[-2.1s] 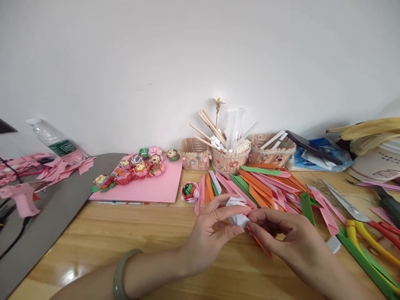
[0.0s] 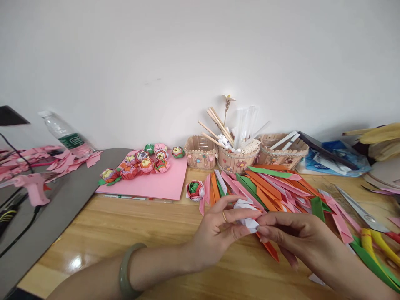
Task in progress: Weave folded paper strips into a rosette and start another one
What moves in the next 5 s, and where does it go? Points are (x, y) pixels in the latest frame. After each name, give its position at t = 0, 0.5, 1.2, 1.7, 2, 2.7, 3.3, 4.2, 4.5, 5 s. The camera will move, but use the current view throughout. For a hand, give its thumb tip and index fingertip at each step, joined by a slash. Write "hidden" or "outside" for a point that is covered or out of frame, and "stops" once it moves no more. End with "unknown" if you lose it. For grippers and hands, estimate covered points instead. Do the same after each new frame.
white, pink and orange paper rosette: (248, 216) (248, 215) (245, 210) (245, 210) (243, 208) (250, 216) (249, 216) (245, 213) stops
left hand: (251, 231)/(259, 213) (247, 227)/(257, 207) (247, 221)/(239, 197) (248, 225)/(237, 199) (246, 222)/(236, 197) (238, 211)/(250, 197) (238, 209)/(245, 194) (246, 225)/(244, 196) (247, 226)/(243, 196) (248, 230)/(249, 204)
right hand: (254, 227)/(256, 240) (247, 232)/(262, 243) (265, 231)/(250, 217) (268, 223)/(259, 220) (271, 236)/(257, 232) (272, 217)/(258, 206) (270, 219)/(265, 219) (258, 221)/(255, 224) (260, 224)/(256, 222) (258, 226)/(257, 230)

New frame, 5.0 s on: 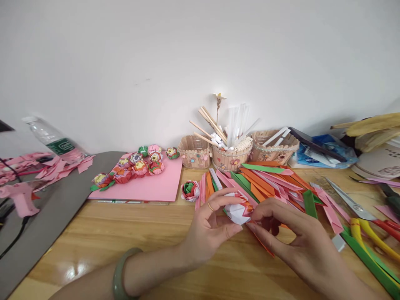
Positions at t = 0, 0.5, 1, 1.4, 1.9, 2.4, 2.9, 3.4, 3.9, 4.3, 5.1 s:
white, pink and orange paper rosette: (238, 210) (237, 208) (239, 212) (240, 213) (239, 212) (238, 212) (240, 215) (238, 213) (243, 220) (242, 217) (234, 205)
left hand: (242, 227)/(242, 201) (242, 227)/(242, 203) (245, 232)/(245, 208) (246, 234)/(244, 209) (246, 232)/(241, 206) (246, 233)/(243, 209) (247, 237)/(244, 211) (247, 234)/(243, 211) (251, 243)/(248, 215) (245, 232)/(247, 211) (234, 213)/(230, 197)
right hand: (252, 223)/(251, 226) (250, 222)/(248, 221) (248, 224)/(248, 230) (254, 223)/(249, 227) (257, 223)/(248, 224) (257, 223)/(248, 224) (247, 225)/(250, 237) (251, 221)/(251, 236) (247, 231)/(255, 243) (247, 228)/(257, 241) (260, 240)/(240, 228)

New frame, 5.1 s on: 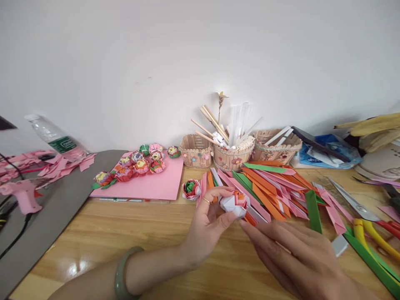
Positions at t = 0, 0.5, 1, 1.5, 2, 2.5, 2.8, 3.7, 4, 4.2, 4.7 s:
white, pink and orange paper rosette: (236, 204) (241, 212) (236, 207) (237, 209) (240, 214) (240, 212) (242, 213) (240, 210) (237, 208) (238, 208) (243, 213)
left hand: (235, 212)/(232, 197) (246, 231)/(244, 211) (241, 223)/(237, 203) (240, 222)/(234, 203) (246, 237)/(236, 204) (243, 233)/(246, 205) (242, 232)/(249, 206) (248, 228)/(243, 197) (249, 227)/(239, 195) (248, 227)/(238, 194) (253, 236)/(244, 198)
right hand: (262, 240)/(242, 227) (250, 220)/(256, 230) (272, 231)/(258, 228) (272, 233)/(253, 223) (258, 225)/(251, 225) (251, 221)/(249, 226) (248, 228)/(248, 237) (256, 225)/(245, 230) (255, 223)/(245, 223) (250, 223)/(245, 227) (248, 230)/(255, 241)

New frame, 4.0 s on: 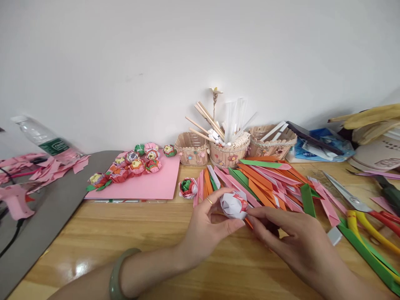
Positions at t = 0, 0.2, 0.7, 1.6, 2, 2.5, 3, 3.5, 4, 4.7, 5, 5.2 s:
white, pink and orange paper rosette: (234, 205) (234, 204) (239, 210) (240, 212) (236, 207) (236, 206) (233, 205) (237, 212) (236, 208) (232, 206) (232, 206) (230, 202)
left hand: (245, 223)/(236, 192) (244, 223)/(234, 190) (249, 232)/(240, 194) (248, 231)/(241, 195) (242, 221)/(237, 191) (247, 222)/(237, 195) (245, 220)/(232, 195) (249, 230)/(236, 197) (248, 227)/(237, 195) (242, 221)/(227, 197) (243, 221)/(227, 197) (239, 214)/(223, 194)
right hand: (252, 218)/(242, 219) (247, 219)/(241, 223) (244, 226)/(251, 237) (244, 227)/(252, 237) (248, 219)/(245, 232) (251, 218)/(246, 223) (244, 214)/(245, 227) (246, 220)/(254, 237) (246, 218)/(249, 234) (247, 217)/(245, 217) (256, 216)/(246, 215) (261, 223)/(250, 214)

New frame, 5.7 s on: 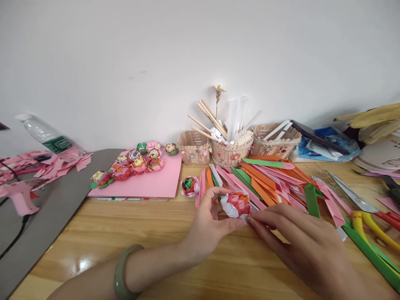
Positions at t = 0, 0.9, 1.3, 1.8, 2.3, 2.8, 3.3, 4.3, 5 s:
left hand: (248, 222)/(232, 196) (245, 222)/(232, 195) (244, 220)/(237, 186) (243, 221)/(236, 184) (243, 222)/(236, 184) (244, 221)/(238, 185) (245, 222)/(240, 187) (248, 223)/(240, 192) (248, 224)/(241, 194)
right hand: (262, 223)/(251, 221) (273, 229)/(249, 224) (262, 213)/(258, 218) (264, 214)/(260, 222) (262, 217)/(259, 223) (261, 221)/(257, 228) (260, 221)/(253, 225) (259, 215)/(250, 220) (257, 214)/(252, 223)

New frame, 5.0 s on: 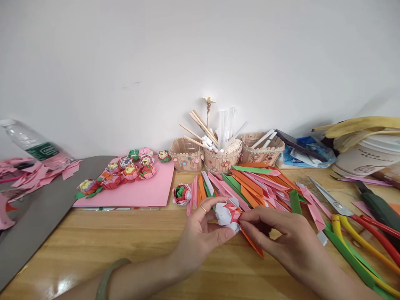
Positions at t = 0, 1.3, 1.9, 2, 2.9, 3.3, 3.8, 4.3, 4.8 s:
right hand: (244, 221)/(240, 229) (244, 222)/(235, 222) (241, 227)/(240, 234) (241, 222)/(238, 229) (241, 218)/(238, 228) (238, 223)/(242, 235) (243, 225)/(241, 234) (240, 224)/(238, 229) (241, 227)/(239, 231)

